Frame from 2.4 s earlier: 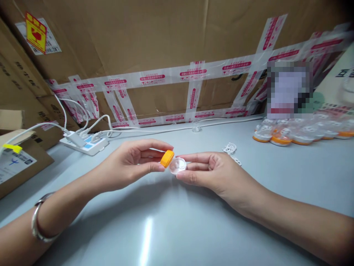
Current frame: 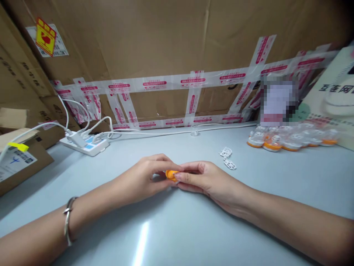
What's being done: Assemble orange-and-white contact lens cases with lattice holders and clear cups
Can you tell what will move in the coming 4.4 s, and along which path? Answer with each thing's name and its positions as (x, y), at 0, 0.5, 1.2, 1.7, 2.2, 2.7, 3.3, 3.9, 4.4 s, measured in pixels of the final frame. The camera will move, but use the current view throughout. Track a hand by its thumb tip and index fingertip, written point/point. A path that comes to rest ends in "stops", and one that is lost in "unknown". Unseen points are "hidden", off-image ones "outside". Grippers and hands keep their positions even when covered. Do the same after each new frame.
orange plastic cap: (171, 175) (166, 170) (171, 160) (173, 164) stops
white round base: (171, 176) (166, 176) (171, 167) stops
white lattice holder: (230, 164) (230, 164) (203, 158) (181, 172) (172, 159) (172, 161) (176, 158) (173, 161) (170, 162)
white lattice holder: (226, 153) (226, 153) (226, 153) (226, 153) (226, 153) (219, 155) (177, 148) (166, 161) (165, 163)
left hand: (175, 180)/(186, 173) (164, 178)/(175, 163) (172, 169)/(173, 152) (177, 175)/(185, 172) (166, 160)/(171, 158) (167, 163)/(173, 161) (172, 164)/(173, 161) (172, 164)/(170, 162) (170, 160)/(166, 160)
right hand: (171, 176)/(169, 172) (229, 157)/(236, 154) (199, 161)/(205, 162) (179, 166)/(180, 159) (222, 142)/(224, 139) (218, 150)/(219, 149) (185, 149)/(191, 143) (181, 163)/(173, 161) (185, 162)/(170, 163)

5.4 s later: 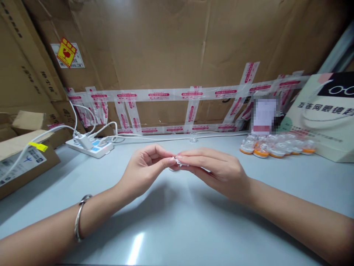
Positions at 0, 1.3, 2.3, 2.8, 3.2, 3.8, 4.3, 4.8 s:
orange plastic cap: (174, 167) (174, 167) (174, 167) (174, 167) (174, 167) (174, 167) (175, 166) (182, 159)
white round base: (175, 169) (175, 169) (175, 169) (175, 169) (175, 169) (174, 168) (174, 168) (181, 158)
white lattice holder: (178, 162) (168, 149) (172, 159) (173, 159) (170, 160) (171, 159) (180, 151) (181, 150)
white lattice holder: (180, 163) (210, 156) (199, 151) (177, 147) (169, 150) (170, 152) (178, 144) (181, 142)
left hand: (178, 160)/(175, 162) (162, 151)/(161, 153) (167, 158)/(167, 162) (168, 161)/(168, 163) (167, 160)/(166, 163) (169, 160)/(167, 162) (177, 167)/(174, 159) (180, 153)/(179, 146)
right hand: (188, 166)/(177, 164) (209, 162)/(207, 160) (199, 157)/(196, 157) (179, 155)/(178, 152) (172, 160)/(170, 157) (178, 162)/(168, 160) (183, 153)/(179, 153) (184, 152)/(180, 152)

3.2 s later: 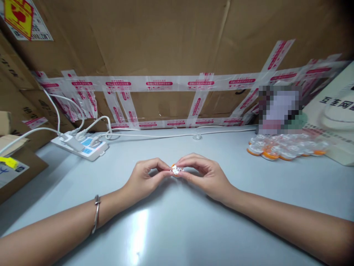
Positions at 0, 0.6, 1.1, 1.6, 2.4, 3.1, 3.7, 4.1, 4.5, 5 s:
orange plastic cap: (173, 169) (173, 169) (177, 169) (187, 163) (186, 160) (185, 161) (183, 161) (181, 160) stops
white round base: (178, 177) (178, 176) (178, 175) (187, 167) (186, 165) hidden hidden (180, 165) stops
white lattice holder: (175, 171) (177, 173) (186, 160) (188, 158) (191, 150) (187, 157) (186, 158) (182, 156) stops
white lattice holder: (177, 169) (178, 172) (186, 158) (189, 156) (192, 149) (187, 156) (186, 157) (183, 154) stops
clear plastic cup: (197, 137) (197, 137) (197, 137) (197, 137) (197, 137) (197, 137) (197, 137) (197, 137) (198, 132) (184, 148)
left hand: (172, 173)/(171, 175) (174, 172)/(172, 174) (182, 177)/(178, 166) (186, 163)/(184, 153) (187, 168)/(182, 153) (189, 166)/(186, 159) (189, 168)/(184, 159) (183, 167)/(182, 158) stops
right hand: (179, 174)/(176, 170) (186, 178)/(174, 176) (190, 164)/(185, 162) (190, 161)/(186, 160) (192, 152)/(189, 148) (187, 158)/(186, 158) (186, 159)/(186, 159) (197, 133)/(200, 124) (195, 136)/(195, 131) (184, 155)/(183, 147)

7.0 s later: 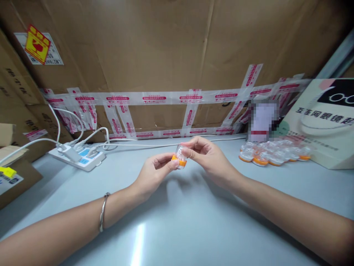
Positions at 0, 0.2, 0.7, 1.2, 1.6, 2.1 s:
orange plastic cap: (179, 160) (181, 162) (184, 167) (183, 165) (187, 171) (185, 171)
white round base: (178, 166) (180, 167) (183, 173) (182, 172) (186, 177) (185, 176)
white lattice holder: (180, 154) (183, 156) (186, 159) (185, 158) (189, 162) (187, 162)
white lattice holder: (181, 153) (183, 155) (187, 157) (186, 156) (190, 161) (188, 161)
clear plastic cup: (181, 151) (184, 153) (188, 155) (187, 155) (193, 159) (191, 159)
left hand: (181, 162)/(184, 160) (183, 164)/(187, 161) (182, 166)/(191, 164) (185, 167)/(191, 162) (185, 170)/(193, 168) (184, 170)/(185, 158)
right hand: (180, 151)/(186, 151) (180, 151)/(189, 152) (190, 150)/(190, 151) (183, 157)/(185, 155) (190, 160)/(185, 158) (191, 161)/(183, 160)

